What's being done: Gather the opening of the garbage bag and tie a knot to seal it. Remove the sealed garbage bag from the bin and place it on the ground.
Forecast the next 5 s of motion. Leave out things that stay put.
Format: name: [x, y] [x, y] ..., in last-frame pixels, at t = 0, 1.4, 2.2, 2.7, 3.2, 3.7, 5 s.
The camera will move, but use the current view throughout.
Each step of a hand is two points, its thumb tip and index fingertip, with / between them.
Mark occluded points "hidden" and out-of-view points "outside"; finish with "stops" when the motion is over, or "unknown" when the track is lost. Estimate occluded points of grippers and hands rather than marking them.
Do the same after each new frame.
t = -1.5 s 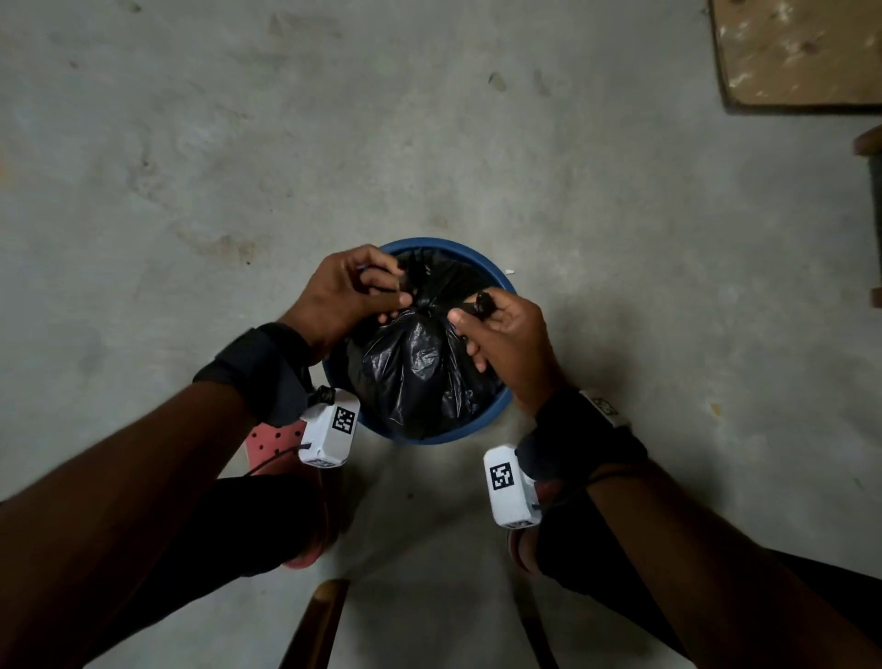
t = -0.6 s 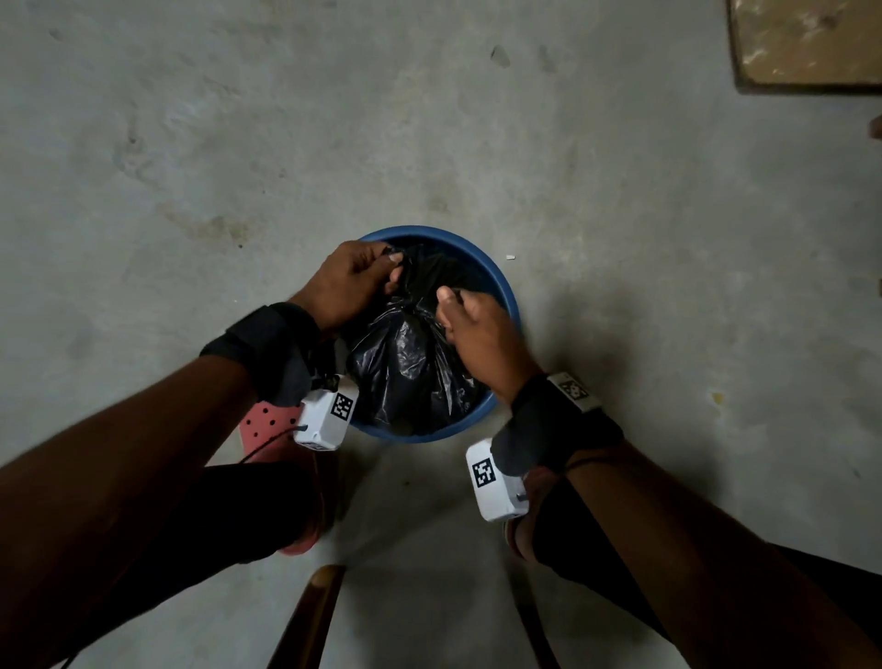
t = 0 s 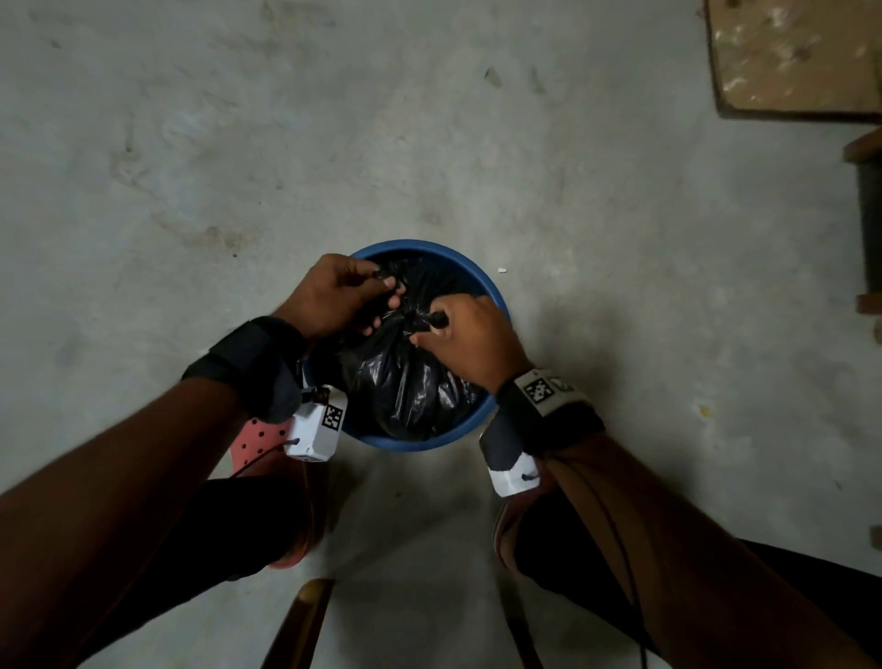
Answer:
filled, knotted black garbage bag: [411, 353] hidden outside outside outside outside outside
right hand: [414, 334]/[435, 336] outside outside outside outside outside outside

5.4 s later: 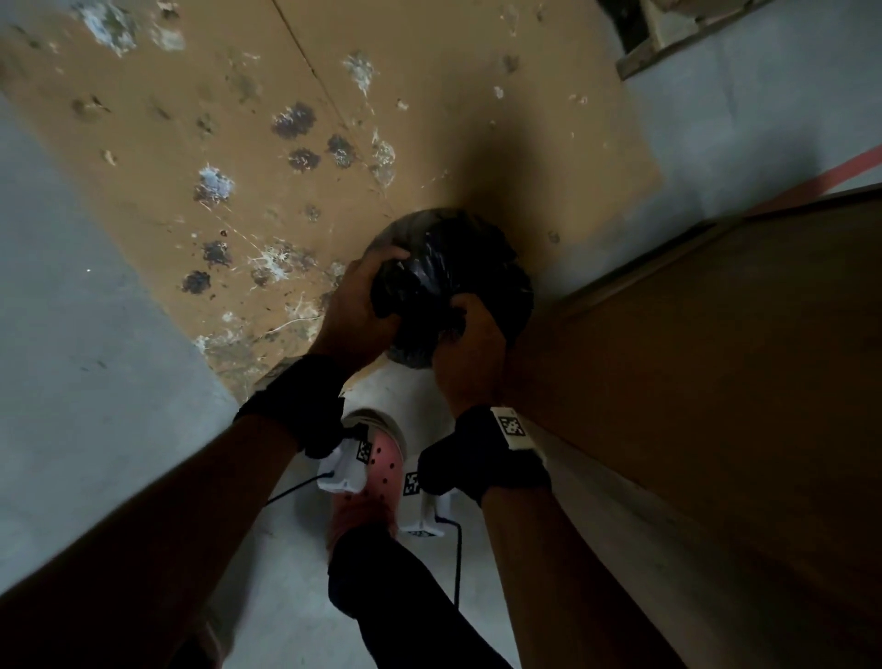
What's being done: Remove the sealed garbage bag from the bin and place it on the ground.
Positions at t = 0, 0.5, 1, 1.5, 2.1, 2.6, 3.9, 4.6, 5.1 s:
filled, knotted black garbage bag: [451, 281] [461, 287] [458, 270] [432, 277] [430, 304] [418, 266] [461, 262] [424, 263] [429, 281]
left hand: [398, 311]/[403, 260] [397, 339]/[418, 298] [395, 312]/[415, 271] [391, 296]/[393, 239] [388, 317]/[388, 260] [385, 313]/[364, 269] [402, 317]/[408, 257] [373, 346]/[365, 275] [407, 297]/[362, 240]
right hand: [450, 330]/[455, 303] [471, 359]/[502, 311] [450, 333]/[481, 298] [472, 274]/[472, 299] [457, 350]/[496, 303] [430, 303]/[453, 251] [442, 298]/[490, 274] [409, 285]/[429, 249] [464, 335]/[494, 297]

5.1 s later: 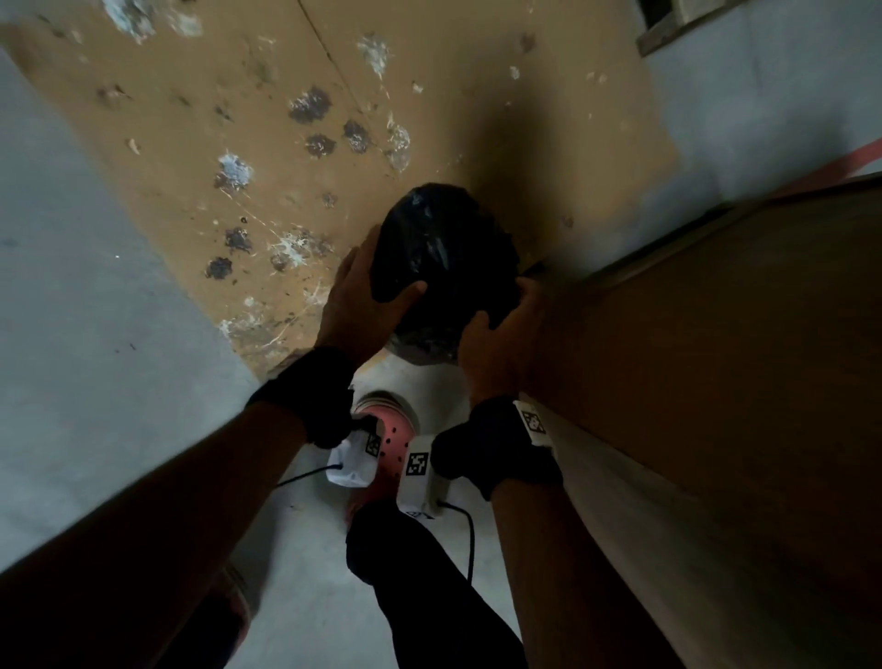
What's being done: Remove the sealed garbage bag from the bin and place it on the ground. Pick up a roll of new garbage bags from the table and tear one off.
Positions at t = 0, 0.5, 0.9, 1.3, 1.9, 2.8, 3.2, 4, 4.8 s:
filled, knotted black garbage bag: [445, 268] [477, 256] [451, 228] [443, 226] [496, 245] [485, 271] [468, 299] stops
left hand: [424, 283]/[379, 227] [444, 310]/[419, 253] [414, 286]/[394, 223] [407, 270]/[385, 220] [443, 240]/[464, 206] [447, 264]/[462, 208] [369, 302]/[372, 202] unknown
right hand: [479, 321]/[508, 283] [478, 307]/[507, 276] [477, 303]/[502, 260] [460, 288]/[502, 232] [401, 338]/[430, 309] [486, 326]/[531, 286] [460, 370]/[488, 261] unknown

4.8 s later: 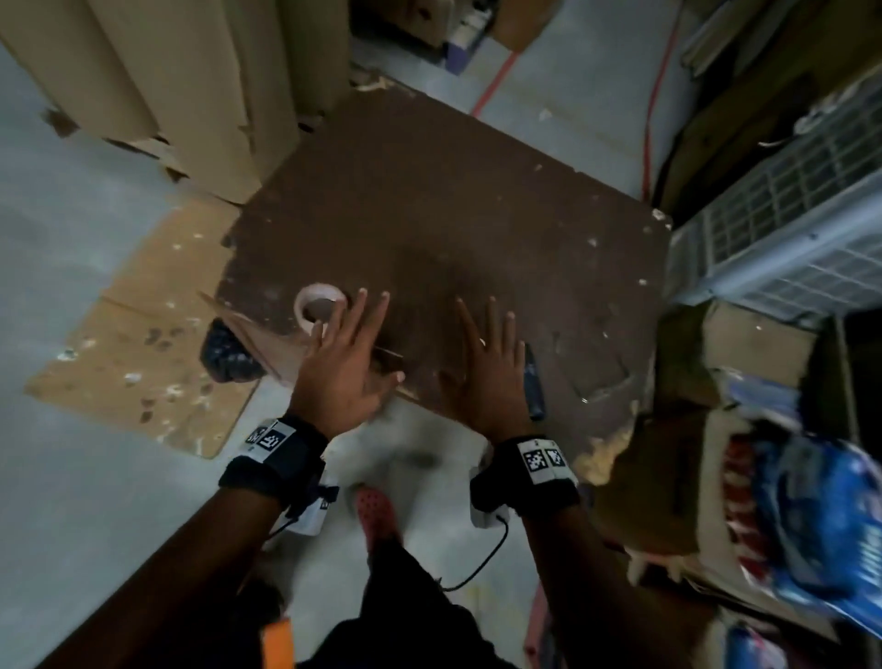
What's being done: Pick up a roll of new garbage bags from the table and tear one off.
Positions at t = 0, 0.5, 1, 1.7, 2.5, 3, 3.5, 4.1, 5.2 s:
roll of black garbage bags: [532, 382] [518, 374] [508, 342] [46, 525] outside hidden outside outside outside
left hand: [404, 371]/[381, 295] [474, 419]/[464, 352] [485, 349]/[479, 334] outside unknown
right hand: [437, 371]/[465, 304] [507, 402]/[536, 364] [488, 377]/[511, 334] [44, 524]/[75, 430] outside outside outside outside outside

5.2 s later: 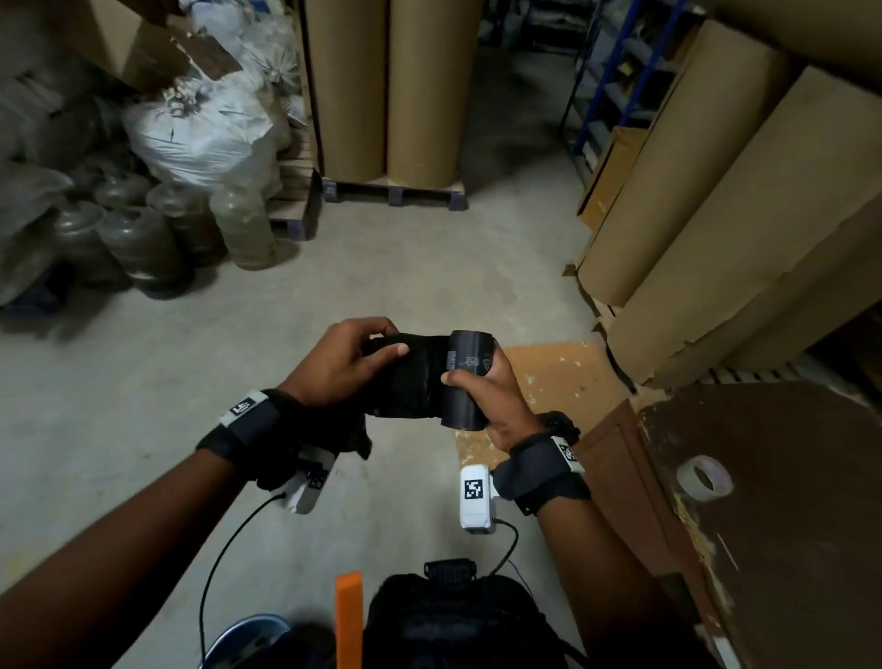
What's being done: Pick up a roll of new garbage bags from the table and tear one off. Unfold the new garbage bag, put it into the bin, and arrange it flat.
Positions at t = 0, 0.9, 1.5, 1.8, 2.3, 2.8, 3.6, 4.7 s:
roll of black garbage bags: [469, 379] [486, 380] [588, 423] [712, 486] [838, 646] outside outside outside
new empty black garbage bag: [365, 389] [296, 374] [399, 403] [536, 438] [648, 520] [721, 578] [729, 576] [316, 558]
left hand: [405, 345]/[397, 354] [288, 321]/[285, 333] [404, 366]/[394, 368] [546, 413]/[538, 410] [657, 499]/[645, 494] [749, 562]/[726, 553] [739, 551]/[715, 542] [284, 615]/[285, 613]
right hand: [443, 379]/[460, 348] [460, 374]/[476, 355] [554, 401]/[564, 390] [682, 465]/[674, 457] [804, 625]/[825, 632] outside [839, 646]/[841, 642] [410, 413]/[410, 410]

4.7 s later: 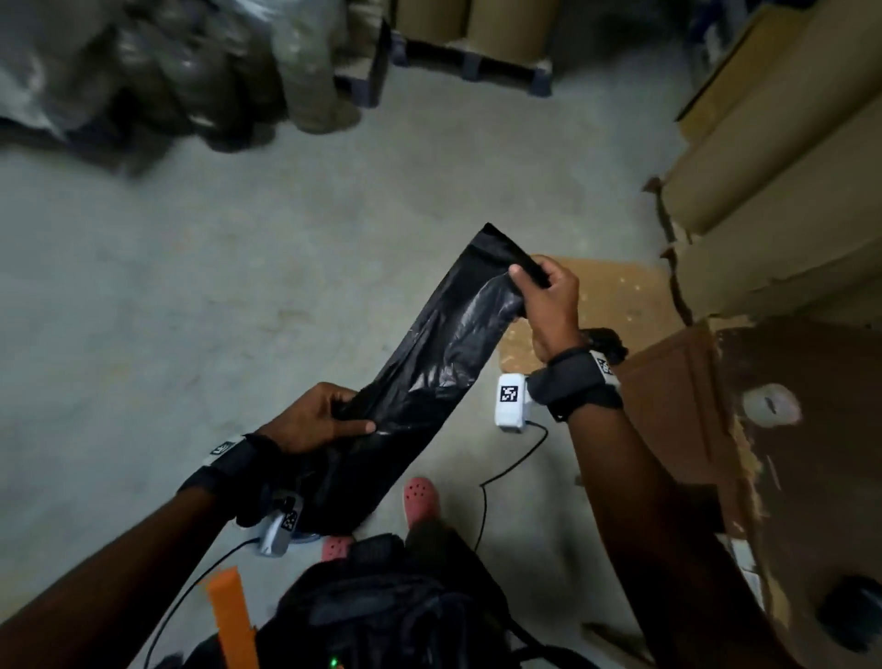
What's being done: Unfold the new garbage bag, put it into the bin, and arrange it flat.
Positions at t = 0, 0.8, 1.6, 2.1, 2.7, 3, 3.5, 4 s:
new empty black garbage bag: [407, 386] [225, 432] [239, 520] [283, 508] [277, 510] [271, 509] [290, 513] [271, 509]
left hand: [374, 428]/[375, 426] [206, 400]/[212, 396] [241, 487]/[253, 487] [270, 484]/[270, 489] [243, 497]/[243, 481] [239, 490]/[238, 466] [275, 524]/[283, 515] [235, 527]/[237, 519]
right hand: [511, 270]/[511, 268] [245, 479]/[226, 410] [262, 514]/[261, 521] [290, 499]/[298, 506] [305, 495]/[311, 500] [299, 504]/[300, 489] [308, 490]/[314, 488] [322, 486]/[323, 491]

